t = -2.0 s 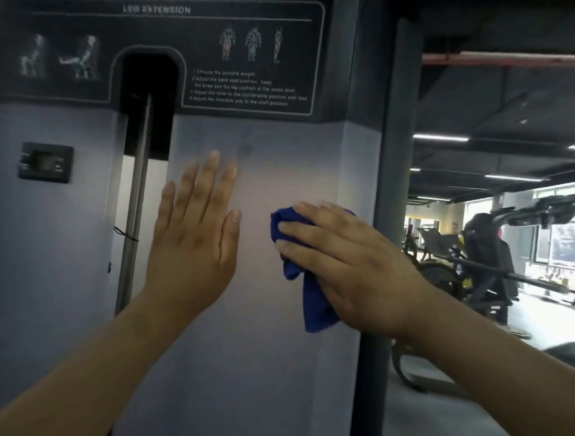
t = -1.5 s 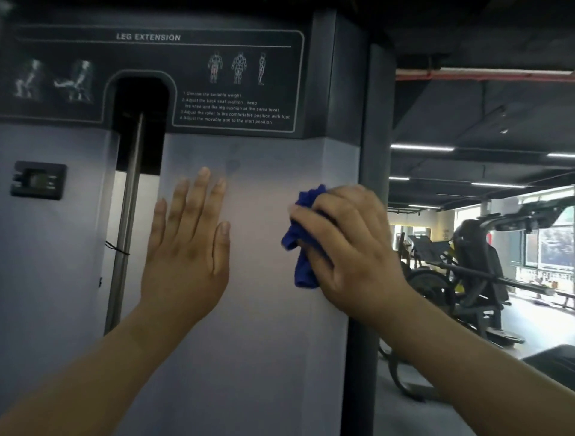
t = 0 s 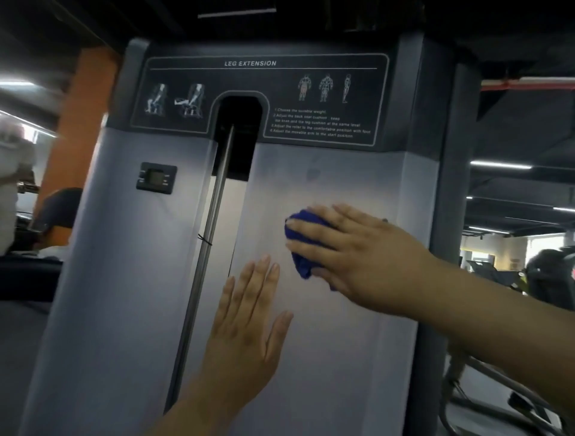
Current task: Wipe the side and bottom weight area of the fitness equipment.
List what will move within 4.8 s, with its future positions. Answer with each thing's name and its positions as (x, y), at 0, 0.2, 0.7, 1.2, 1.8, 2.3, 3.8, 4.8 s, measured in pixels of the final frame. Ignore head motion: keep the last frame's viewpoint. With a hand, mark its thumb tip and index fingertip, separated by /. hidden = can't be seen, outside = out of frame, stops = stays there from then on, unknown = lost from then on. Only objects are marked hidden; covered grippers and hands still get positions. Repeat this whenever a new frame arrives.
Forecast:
blue cleaning cloth: (314, 241) (297, 226) (274, 203) (248, 252) (247, 272) (305, 264) (338, 387) (332, 403)
left hand: (285, 311)/(270, 268) (284, 313)/(268, 270) (281, 315)/(265, 274) (273, 355)/(257, 313) (275, 358)/(257, 316) (268, 390)/(251, 346) (267, 390)/(261, 346) (268, 387)/(275, 344)
right hand: (317, 262)/(297, 230) (293, 250)/(275, 215) (262, 228)/(250, 198) (245, 275)/(228, 244) (248, 293)/(226, 267) (302, 288)/(287, 250) (337, 413)/(324, 364) (329, 425)/(316, 377)

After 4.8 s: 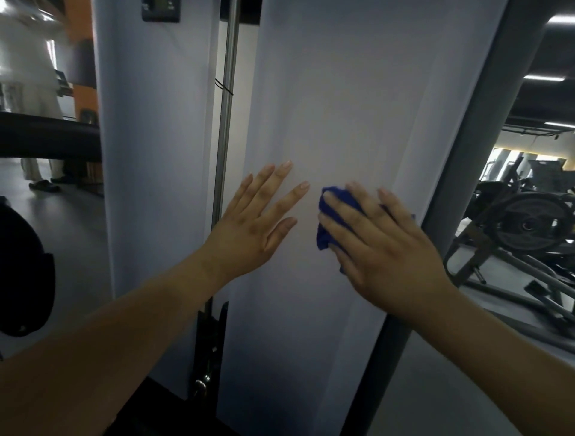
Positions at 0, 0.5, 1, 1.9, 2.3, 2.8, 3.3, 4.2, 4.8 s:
blue cleaning cloth: (347, 222) (307, 262) (286, 219) (263, 263) (280, 229) (273, 268) (315, 257) (366, 302) (371, 319)
left hand: (289, 214)/(295, 178) (277, 191)/(288, 156) (267, 165)/(278, 129) (269, 167)/(279, 132) (269, 168)/(278, 132) (270, 168)/(281, 134) (282, 226)/(288, 192) (330, 258)/(327, 218) (332, 263)/(328, 220)
right hand: (342, 238)/(333, 202) (304, 280)/(279, 248) (275, 237)/(265, 202) (261, 277)/(244, 256) (278, 248)/(258, 219) (274, 281)/(253, 260) (323, 279)/(303, 247) (352, 317)/(362, 288) (352, 329)/(372, 298)

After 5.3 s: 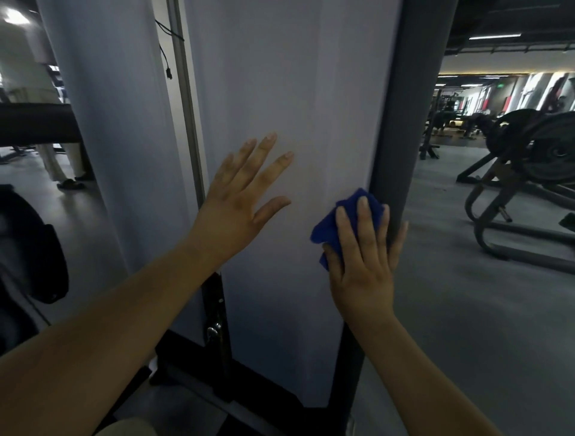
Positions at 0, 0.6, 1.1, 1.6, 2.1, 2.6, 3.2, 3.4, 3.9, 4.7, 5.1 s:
blue cleaning cloth: (348, 227) (273, 232) (236, 232) (235, 240) (237, 252) (243, 261) (241, 278) (279, 293) (287, 305) (338, 320) (339, 308)
left hand: (285, 195)/(278, 150) (241, 187)/(251, 155) (236, 179)/(248, 144) (238, 187)/(247, 152) (239, 194)/(247, 162) (246, 222)/(251, 187) (254, 231)/(255, 191) (255, 231)/(255, 190) (273, 240)/(270, 197) (304, 253)/(300, 207) (301, 261)/(302, 217)
right hand: (331, 242)/(348, 210) (263, 247)/(250, 211) (229, 245)/(212, 218) (230, 244)/(220, 231) (234, 263)/(221, 244) (239, 274)/(223, 254) (235, 293)/(214, 269) (276, 314)/(250, 289) (288, 323)/(264, 297) (339, 332)/(334, 302) (321, 315)/(349, 284)

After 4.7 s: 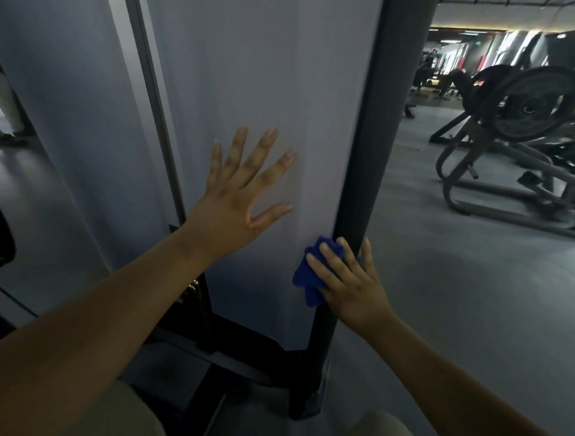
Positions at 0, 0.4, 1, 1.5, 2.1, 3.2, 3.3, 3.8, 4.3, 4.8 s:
blue cleaning cloth: (319, 268) (320, 256) (290, 249) (265, 250) (222, 273) (221, 308) (221, 306) (233, 318) (245, 330) (260, 307)
left hand: (284, 199)/(279, 147) (280, 208)/(281, 158) (253, 227)/(254, 184) (211, 212)/(223, 183) (211, 216)/(221, 188) (239, 251)/(230, 214) (238, 251)/(229, 214) (238, 252)/(229, 215) (243, 264)/(230, 222) (244, 264)/(237, 225)
right hand: (320, 279)/(315, 249) (302, 263)/(331, 231) (299, 256)/(282, 230) (272, 264)/(252, 238) (220, 289)/(200, 270) (231, 318)/(212, 302) (234, 310)/(220, 297) unknown

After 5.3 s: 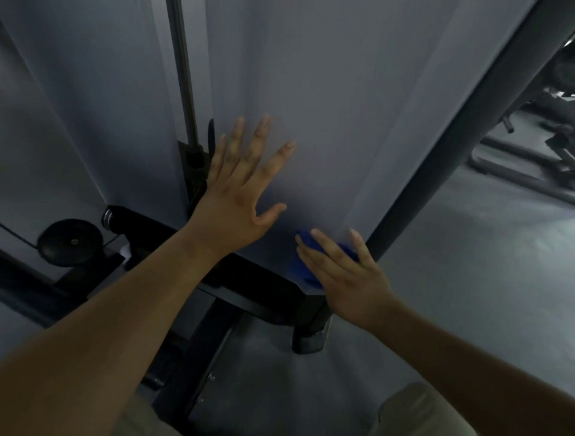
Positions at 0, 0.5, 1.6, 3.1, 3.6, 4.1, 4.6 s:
blue cleaning cloth: (319, 256) (328, 259) (357, 241) (315, 240) (288, 246) (266, 253) (267, 250)
left hand: (283, 198)/(278, 137) (289, 203)/(283, 138) (311, 204)/(316, 153) (268, 170)/(270, 124) (270, 174)/(273, 124) (264, 177)/(269, 131) (251, 187)/(259, 147)
right hand: (331, 267)/(310, 241) (340, 261)/(319, 246) (339, 248)/(370, 217) (297, 256)/(293, 228) (283, 266)/(263, 241) (258, 269)/(237, 250) (246, 267)/(225, 244)

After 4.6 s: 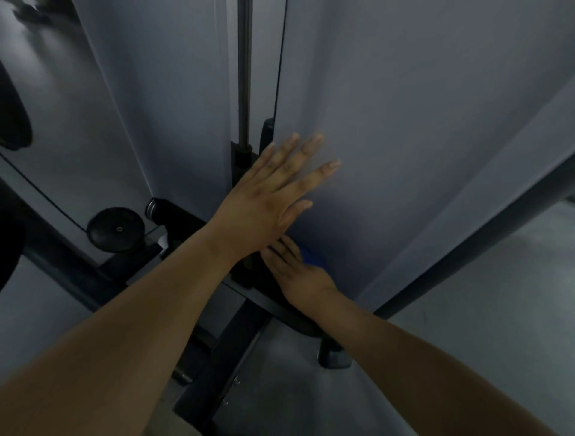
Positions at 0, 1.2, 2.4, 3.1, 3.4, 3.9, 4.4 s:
blue cleaning cloth: (307, 258) (296, 296) hidden (389, 286) (451, 243) (489, 205) (411, 119)
left hand: (306, 194)/(322, 152) (295, 200)/(317, 160) (349, 233)/(367, 185) (371, 235)/(398, 190) (384, 228)/(417, 182) (372, 208)/(394, 155) (322, 159)/(316, 94)
right hand: (284, 274)/(266, 248) (273, 299)/(273, 271) (337, 334)/(324, 316) (384, 301)/(386, 269) (438, 249)/(495, 212) (460, 199)/(565, 155) (395, 158)/(378, 84)

